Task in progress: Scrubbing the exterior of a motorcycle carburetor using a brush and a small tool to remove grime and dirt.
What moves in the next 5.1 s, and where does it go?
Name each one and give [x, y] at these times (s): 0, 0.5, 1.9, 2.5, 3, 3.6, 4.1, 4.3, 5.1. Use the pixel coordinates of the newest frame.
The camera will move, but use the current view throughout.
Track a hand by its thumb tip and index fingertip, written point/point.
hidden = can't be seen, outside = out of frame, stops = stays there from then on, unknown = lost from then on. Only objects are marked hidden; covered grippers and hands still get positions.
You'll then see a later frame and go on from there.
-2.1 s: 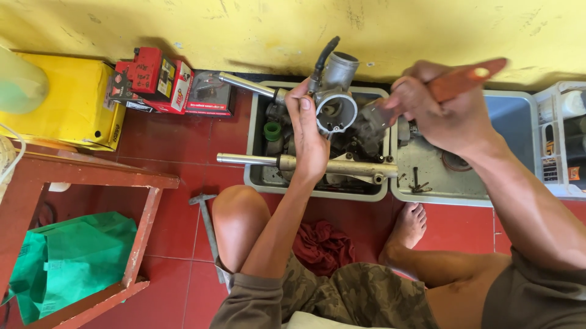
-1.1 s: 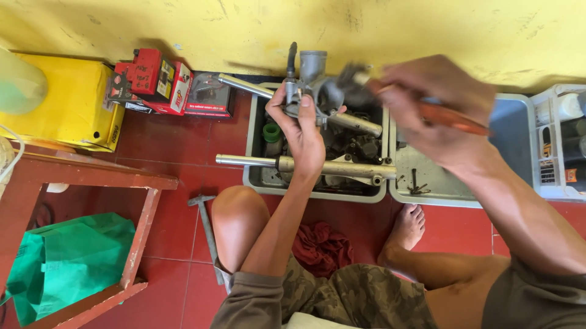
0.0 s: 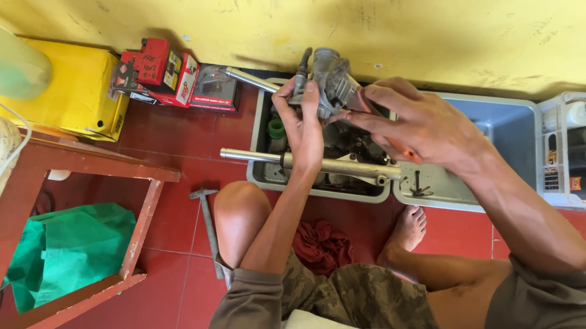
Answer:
gray metal carburetor body: [322, 84] [324, 91] [322, 80] [329, 80] [337, 84] [341, 86] [351, 82] [358, 83] [425, 112]
orange-handled brush: [374, 116] [382, 118] [357, 128] [398, 96] [369, 103] [378, 120] [403, 108] [434, 89] [490, 120]
left hand: [311, 89]/[298, 81] [309, 88]/[300, 81] [302, 87]/[300, 92] [302, 90]/[307, 80] [321, 96]/[326, 79] [307, 94]/[325, 77] [359, 118]/[365, 103] [356, 122]/[363, 107] [390, 130]/[422, 101]
right hand: [387, 126]/[350, 115] [375, 133]/[363, 123] [357, 131]/[344, 130] [385, 98]/[370, 97] [354, 102]/[347, 102] [373, 121]/[355, 122] [381, 120]/[379, 110] [403, 95]/[400, 92] [478, 79]/[445, 99]

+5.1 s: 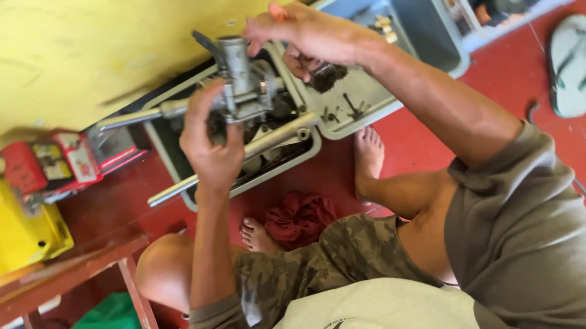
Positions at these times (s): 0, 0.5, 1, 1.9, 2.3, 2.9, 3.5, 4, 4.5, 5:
gray metal carburetor body: [242, 87] [331, 35] [339, 57] [315, 81] [307, 81] [303, 72] [306, 70] [327, 76] [338, 73] [320, 63]
orange-handled brush: [307, 50] [364, 20] [367, 39] [344, 52] [339, 50] [337, 48] [338, 45] [353, 49] [357, 48] [346, 43]
left hand: [233, 120]/[221, 85] [334, 62]/[313, 20] [337, 84]/[320, 52] [319, 107]/[295, 81] [312, 108]/[285, 83] [313, 112]/[275, 100] [318, 112]/[281, 97] [312, 89]/[308, 77] [319, 78]/[315, 86] [307, 68]/[301, 69]
right hand: [251, 27]/[259, 55] [330, 20]/[340, 19] [339, 48]/[339, 41] [309, 65]/[314, 63] [314, 67]/[302, 59] [320, 50]/[318, 58] [322, 51]/[321, 59] [334, 57]/[326, 60] [335, 53]/[330, 57] [327, 52]/[322, 51]

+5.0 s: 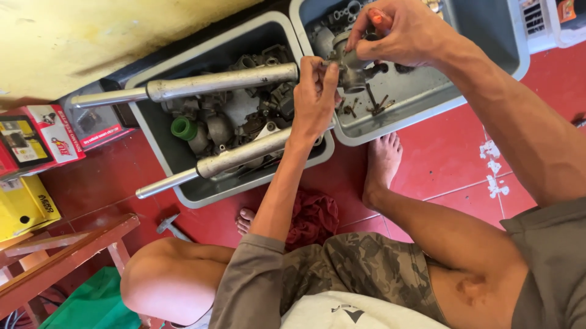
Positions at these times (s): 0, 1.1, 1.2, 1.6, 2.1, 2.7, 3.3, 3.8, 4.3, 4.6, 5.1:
gray metal carburetor body: [353, 64] [226, 116] [207, 122] [101, 160] [60, 202] [77, 223] [80, 230] [81, 235] [79, 235] [85, 231] [95, 223]
orange-handled brush: [392, 42] [287, 90] [281, 94] [184, 113] [178, 216] [182, 196] [189, 178] [199, 185] [196, 182] [210, 169] [205, 185]
left hand: [335, 69]/[327, 66] [154, 112]/[238, 77] [146, 114]/[222, 80] [119, 181]/[65, 141] [101, 219]/[41, 192] [129, 238]/[42, 224] [130, 240]/[44, 229] [131, 247]/[50, 233] [131, 248]/[49, 232] [133, 245]/[55, 229] [143, 237]/[66, 222]
right hand: [365, 51]/[358, 48] [260, 97]/[235, 100] [239, 96]/[220, 103] [194, 72]/[159, 82] [121, 203]/[176, 218] [133, 210]/[161, 203] [143, 189]/[159, 182] [172, 196]/[147, 185] [164, 195]/[162, 187] [184, 182]/[169, 178] [176, 195]/[145, 185]

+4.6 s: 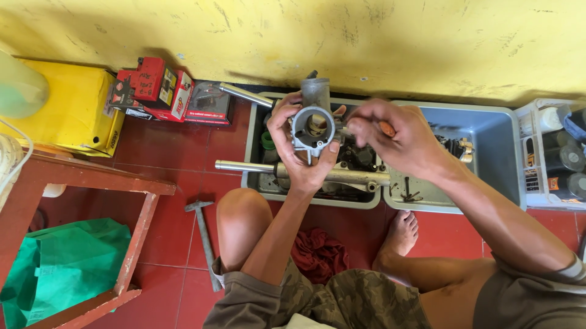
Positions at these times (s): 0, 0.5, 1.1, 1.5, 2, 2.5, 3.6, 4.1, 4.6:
gray metal carburetor body: [314, 119] [314, 120] [315, 120] [325, 123] [316, 121] [317, 122] [312, 118] [328, 120] [357, 120]
orange-handled brush: [387, 129] [388, 133] [388, 134] [389, 126] [389, 124] [395, 129] [390, 134] [401, 152] [420, 149]
left hand: [334, 141]/[294, 110] [334, 143]/[294, 111] [335, 141]/[295, 111] [345, 144]/[304, 112] [336, 140]/[296, 112] [334, 142]/[296, 113] [330, 139]/[292, 110] [297, 125]/[320, 88] [332, 127]/[345, 104]
right hand: [358, 132]/[353, 125] [354, 135]/[350, 118] [357, 131]/[352, 122] [355, 125]/[351, 110] [357, 128]/[360, 126] [357, 128]/[360, 122] [359, 133]/[354, 120] [368, 142]/[358, 137] [389, 145]/[383, 135]

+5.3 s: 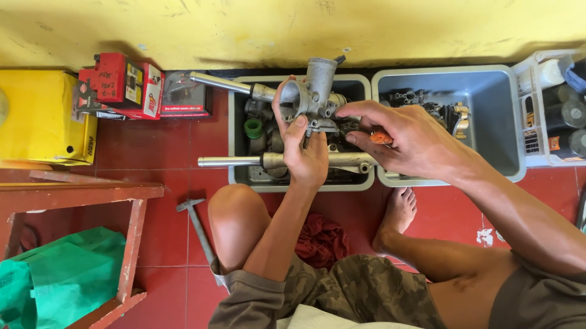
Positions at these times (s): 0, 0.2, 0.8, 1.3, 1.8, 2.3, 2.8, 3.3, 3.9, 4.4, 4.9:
gray metal carburetor body: [310, 99] [308, 98] [388, 101] [429, 121] [410, 112] [400, 111] [401, 112] [402, 112] [369, 100] [341, 92] [305, 112]
orange-handled brush: [383, 138] [381, 139] [459, 119] [476, 133] [441, 153] [413, 150] [419, 153] [424, 149] [495, 137] [503, 111] [406, 156]
small thin metal screw: hidden hidden hidden hidden hidden hidden hidden [399, 135] [457, 126] [405, 104] [329, 143]
left hand: [301, 108]/[271, 81] [298, 107]/[267, 83] [381, 114]/[371, 91] [435, 124]/[417, 113] [416, 112]/[398, 102] [402, 112]/[387, 103] [402, 112]/[389, 103] [403, 110]/[389, 102] [368, 96]/[346, 83] [310, 106]/[330, 72] [282, 130]/[274, 94]
right hand: [355, 139]/[338, 110] [355, 138]/[338, 104] [421, 127]/[419, 113] [449, 134]/[451, 128] [417, 150]/[415, 147] [392, 150]/[391, 147] [400, 153]/[395, 148] [405, 137]/[406, 137] [454, 132]/[469, 116] [425, 105]/[427, 98] [359, 140]/[348, 137]

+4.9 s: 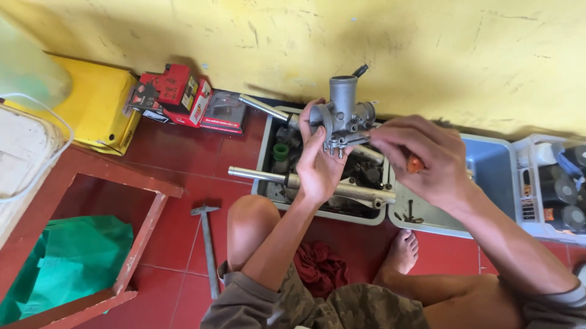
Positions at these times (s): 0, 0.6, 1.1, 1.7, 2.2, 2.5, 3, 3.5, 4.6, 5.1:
gray metal carburetor body: [341, 117] [340, 118] [345, 122] [343, 127] [343, 128] [344, 129] [347, 132] [343, 131] [335, 125] [336, 122]
orange-handled brush: [419, 157] [422, 155] [419, 150] [419, 146] [421, 146] [422, 146] [407, 151] [400, 161] [432, 151] [422, 157]
small thin metal screw: [359, 140] [364, 139] [368, 140] [366, 141] [367, 142] [367, 142] hidden hidden [378, 141] [359, 153]
left hand: [321, 126]/[317, 100] [323, 133]/[316, 107] [338, 143]/[319, 109] [354, 149]/[325, 116] [353, 150]/[325, 117] [352, 153]/[325, 115] [357, 158]/[328, 121] [354, 156]/[325, 123] [330, 148]/[312, 114] [328, 143]/[315, 113]
right hand: [383, 141]/[376, 136] [387, 136]/[378, 134] [380, 140]/[378, 118] [379, 140]/[375, 139] [377, 144]/[377, 142] [376, 144]/[377, 147] [376, 142]/[377, 161] [380, 141]/[376, 146] [393, 141]/[397, 143] [368, 161]/[375, 152]

